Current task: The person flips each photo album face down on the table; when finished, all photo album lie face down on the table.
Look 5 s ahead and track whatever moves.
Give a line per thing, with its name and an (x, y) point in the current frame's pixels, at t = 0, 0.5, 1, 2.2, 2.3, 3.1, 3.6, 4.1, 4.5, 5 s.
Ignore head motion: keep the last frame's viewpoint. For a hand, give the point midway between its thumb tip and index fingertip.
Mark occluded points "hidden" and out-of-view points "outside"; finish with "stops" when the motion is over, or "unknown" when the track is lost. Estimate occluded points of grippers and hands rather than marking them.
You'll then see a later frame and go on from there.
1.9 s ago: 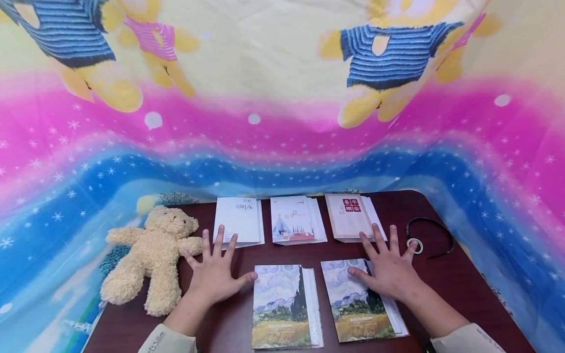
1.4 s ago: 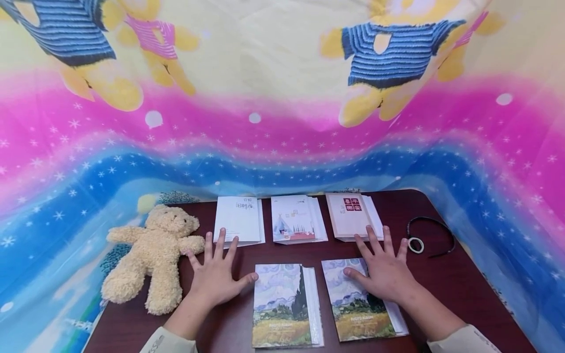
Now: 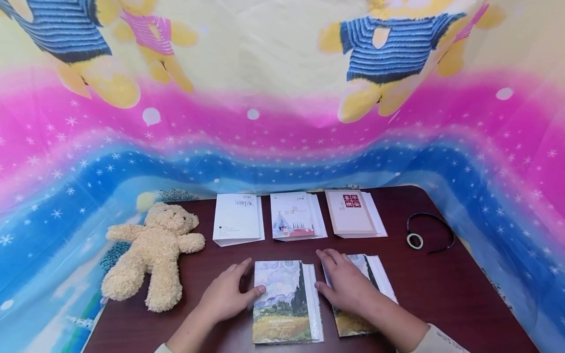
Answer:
photo album with landscape painting cover: (284, 301) (284, 301) (283, 301) (283, 297) (283, 296) (281, 291) (282, 289) (283, 286) stops
left hand: (260, 274) (262, 278) (264, 282) (264, 280) (264, 279) (264, 271) (265, 267) (268, 264) stops
right hand: (320, 267) (309, 273) (302, 281) (301, 285) (301, 285) (298, 280) (295, 278) (290, 276) (285, 274) (284, 272)

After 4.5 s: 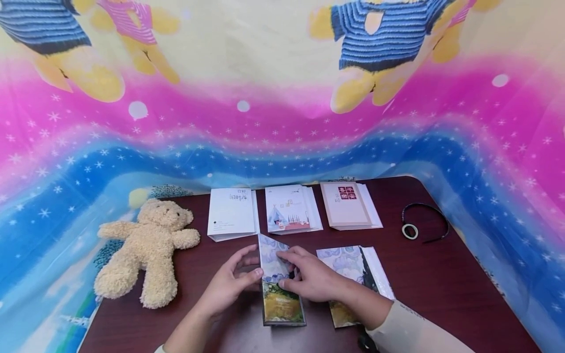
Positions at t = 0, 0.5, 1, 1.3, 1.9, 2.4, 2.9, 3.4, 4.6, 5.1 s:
photo album with landscape painting cover: (280, 280) (280, 280) (278, 277) (276, 276) (276, 274) (283, 271) (286, 272) (287, 271) (280, 275) (276, 274)
left hand: (263, 259) (264, 260) (269, 258) (270, 256) (272, 254) (277, 257) (279, 260) (279, 264) (274, 266) (270, 264)
right hand: (280, 269) (278, 266) (276, 259) (277, 255) (281, 252) (289, 248) (294, 248) (299, 248) (303, 254) (300, 257)

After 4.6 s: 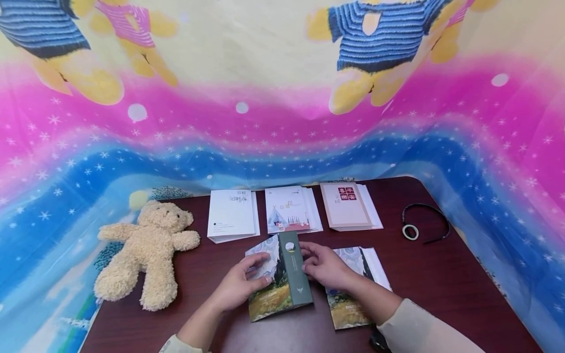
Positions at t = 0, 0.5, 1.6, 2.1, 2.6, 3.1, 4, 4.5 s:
photo album with landscape painting cover: (280, 277) (276, 276) (264, 277) stops
left hand: (273, 268) (269, 266) (263, 264) (267, 264) (276, 263) (289, 263) (312, 269) (320, 274)
right hand: (303, 255) (300, 258) (292, 267) (293, 266) (302, 262) (314, 258) (339, 260) (357, 259)

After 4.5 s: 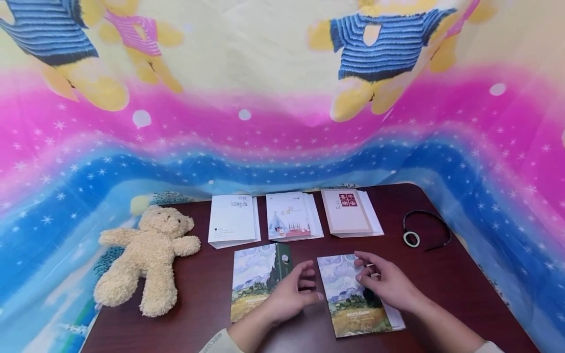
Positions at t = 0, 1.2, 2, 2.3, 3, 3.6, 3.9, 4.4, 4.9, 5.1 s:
photo album with landscape painting cover: (356, 294) (356, 294) (355, 293) (353, 291) (350, 289) (346, 287) (342, 284) (336, 282) (328, 278) (326, 277)
left hand: (320, 280) (329, 283) (329, 281) (329, 280) (329, 276) (328, 271) (326, 268) (324, 262) (320, 258) (320, 256)
right hand: (358, 265) (375, 276) (372, 276) (370, 276) (365, 278) (359, 276) (354, 275) (347, 272) (338, 270) (335, 270)

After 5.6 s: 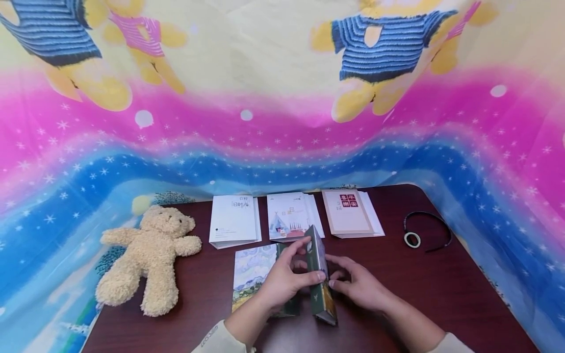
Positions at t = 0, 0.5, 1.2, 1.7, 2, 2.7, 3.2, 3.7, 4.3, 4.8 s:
photo album with landscape painting cover: (321, 277) (321, 275) (326, 274) (332, 273) (338, 273) (346, 274) (350, 274) (349, 274) (346, 274) (344, 275)
left hand: (320, 255) (320, 254) (325, 259) (331, 259) (335, 259) (340, 264) (342, 272) (339, 277) (333, 278) (329, 277)
right hand: (329, 269) (326, 264) (331, 256) (337, 254) (341, 255) (349, 261) (355, 261) (358, 259) (364, 257) (366, 259)

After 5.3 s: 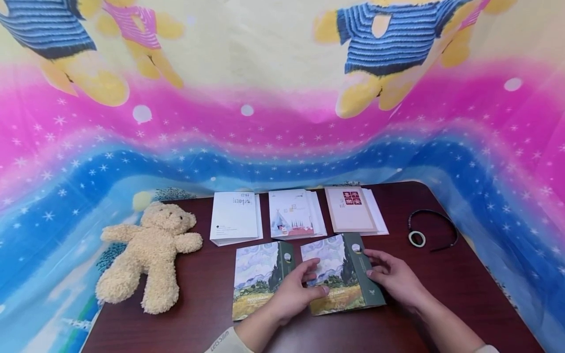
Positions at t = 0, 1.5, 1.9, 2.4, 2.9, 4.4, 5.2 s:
left hand: (328, 276) (327, 272) (329, 267) (333, 252) (336, 233) (342, 217) (342, 217)
right hand: (368, 262) (361, 270) (361, 266) (363, 256) (366, 240) (369, 214) (369, 213)

